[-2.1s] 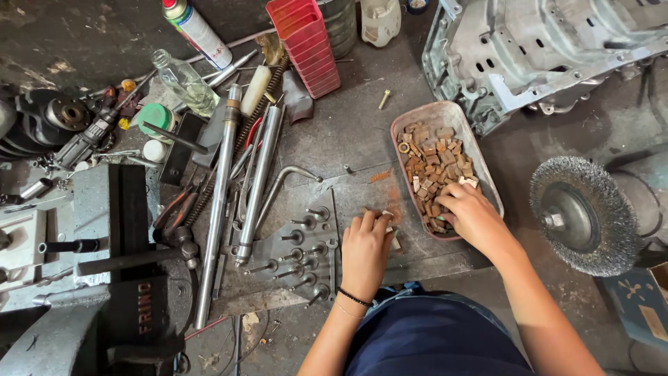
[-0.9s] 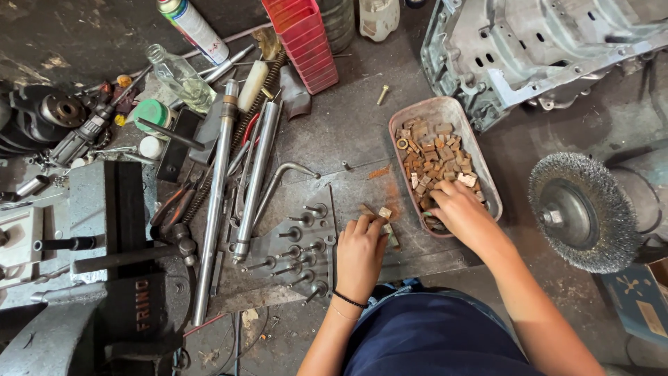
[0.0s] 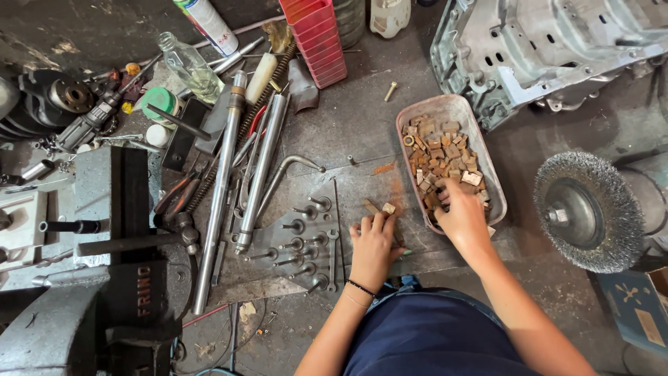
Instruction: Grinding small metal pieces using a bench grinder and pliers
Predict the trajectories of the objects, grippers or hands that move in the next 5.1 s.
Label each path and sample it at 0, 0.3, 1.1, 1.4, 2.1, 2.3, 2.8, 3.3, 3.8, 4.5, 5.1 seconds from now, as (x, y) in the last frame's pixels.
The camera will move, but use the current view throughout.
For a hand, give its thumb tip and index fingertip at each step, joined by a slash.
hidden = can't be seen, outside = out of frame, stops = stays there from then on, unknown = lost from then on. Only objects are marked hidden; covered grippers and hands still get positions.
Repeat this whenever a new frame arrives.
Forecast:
left hand: (403, 256)/(394, 218) (402, 253)/(389, 219) (361, 249)/(366, 227) (370, 248)/(369, 226) (375, 244)/(373, 227) (362, 243)/(360, 229) (371, 246)/(369, 231) (391, 246)/(371, 213) (366, 303)/(368, 268) (248, 133)/(251, 135) (268, 105)/(272, 111)
right hand: (438, 213)/(436, 190) (437, 212)/(437, 192) (396, 246)/(389, 227) (436, 196)/(435, 186) (431, 174)/(416, 160) (432, 174)/(413, 160) (418, 164)/(417, 156) (405, 206)/(398, 185) (419, 230)/(411, 231) (410, 232)/(411, 221) (412, 236)/(410, 234)

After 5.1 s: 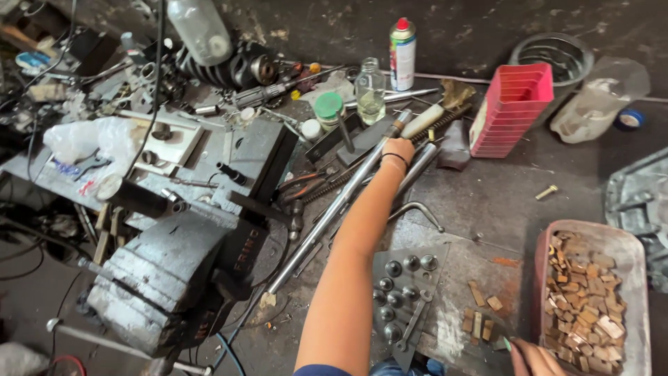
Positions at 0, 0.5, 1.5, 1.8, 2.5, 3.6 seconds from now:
red-handled pliers: (388, 166) (381, 164) (402, 128) (402, 120) (543, 328) outside
left hand: (407, 145)/(407, 151) (405, 146)/(404, 150) (403, 101)/(406, 94) (392, 89)/(396, 69) outside outside
right hand: (510, 346)/(509, 343) (493, 332)/(493, 326) (511, 334)/(513, 331) (515, 340)/(515, 330) (549, 340)/(525, 330) outside

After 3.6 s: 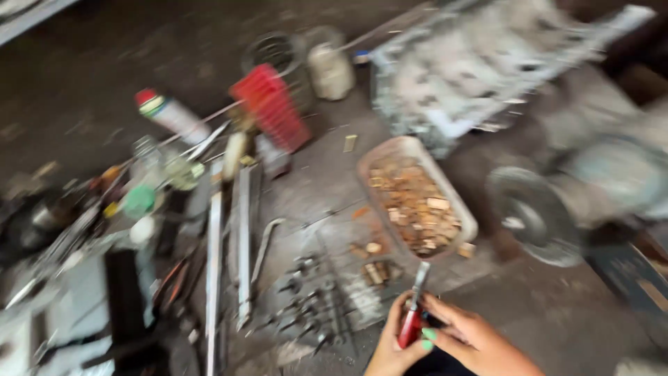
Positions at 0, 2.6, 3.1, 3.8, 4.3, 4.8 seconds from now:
red-handled pliers: (413, 308) (229, 338) stops
long rusty metal strip: (358, 251) (358, 251) (358, 251) (381, 278) (401, 302) (548, 302)
left hand: (430, 342)/(414, 293) (240, 336)/(211, 348) outside outside (406, 331)/(389, 310) (552, 316)/(548, 317)
right hand: (431, 335)/(421, 296) (465, 320)/(471, 325) (383, 282)/(371, 265) (361, 246)/(351, 240) (412, 310)/(401, 300) (575, 307)/(568, 299)

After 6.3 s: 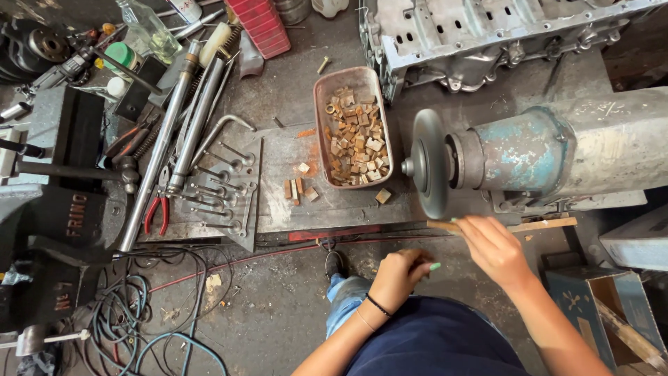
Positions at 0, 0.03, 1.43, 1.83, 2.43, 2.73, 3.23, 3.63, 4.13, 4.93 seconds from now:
red-handled pliers: (160, 202) (160, 202) (167, 192) (117, 230) (140, 260) (151, 275) (154, 277) (148, 280) (150, 274) (179, 270)
long rusty metal strip: (443, 226) (443, 232) hidden hidden hidden (118, 246) (136, 243) (144, 242) (153, 240) (194, 231)
left hand: (436, 268)/(434, 262) (438, 271)/(436, 257) (186, 202)/(188, 208) (155, 234)/(159, 240) (63, 276)/(80, 260) (53, 268)/(69, 259) (72, 263)/(88, 260) (81, 259)/(96, 258) (94, 256)/(108, 254) (126, 252)/(138, 244)
right hand: (460, 230)/(459, 225) (460, 235)/(459, 230) (172, 293)/(162, 278) (138, 243)/(156, 223) (153, 257)/(151, 258) (170, 285)/(167, 277) (173, 281)/(177, 283) (169, 284)/(179, 288) (168, 277)/(182, 274) (195, 273)/(200, 262)

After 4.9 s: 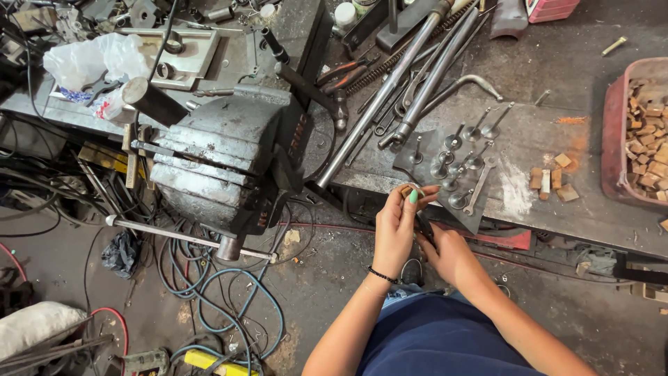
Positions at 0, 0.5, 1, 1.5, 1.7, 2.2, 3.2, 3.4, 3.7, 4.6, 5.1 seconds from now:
red-handled pliers: (426, 230) (544, 282) outside outside outside outside outside outside outside outside outside
long rusty metal strip: (411, 191) (579, 253) outside outside outside outside outside outside outside outside outside
left hand: (412, 195)/(422, 190) (543, 322)/(521, 253) (641, 335)/(656, 273) (656, 320)/outside (663, 310)/outside (662, 294)/outside (654, 283)/(657, 256) (653, 287)/(664, 256) (667, 286)/outside (656, 292)/outside outside/(662, 288)
right hand: (419, 237)/(417, 226) (532, 266)/(521, 286) outside outside outside outside outside outside outside outside outside

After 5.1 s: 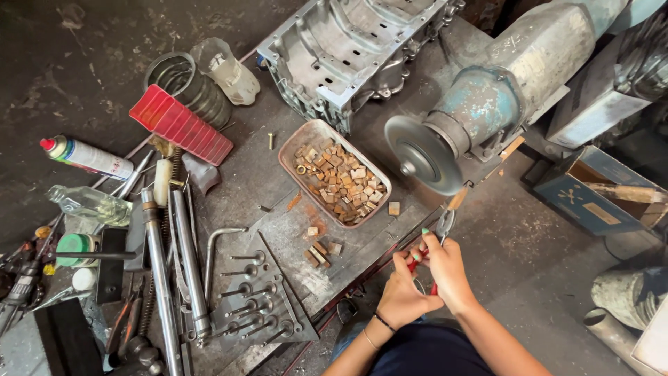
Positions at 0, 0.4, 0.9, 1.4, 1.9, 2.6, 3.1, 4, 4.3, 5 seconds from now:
red-handled pliers: (434, 245) (439, 237) (439, 237) (437, 244) (433, 252) (433, 252) (434, 250) (438, 254) (432, 247) (420, 238)
long rusty metal strip: (457, 198) (465, 188) (464, 189) (457, 197) (454, 203) (453, 203) (451, 203) (483, 221) (473, 214) (452, 202)
left hand: (440, 295)/(416, 261) (448, 286)/(427, 255) (448, 288)/(429, 254) (447, 295)/(429, 262) (443, 304)/(426, 268) (444, 304)/(425, 268) (444, 300)/(427, 266) (414, 278)/(403, 261) (396, 272)/(400, 262) (393, 265)/(394, 263)
right hand: (424, 232)/(423, 250) (433, 228)/(431, 245) (434, 232)/(431, 248) (432, 238)/(433, 257) (428, 244)/(425, 264) (427, 244)/(424, 265) (428, 242)/(422, 263) (419, 254)/(415, 252) (406, 242)/(406, 254) (398, 240)/(419, 261)

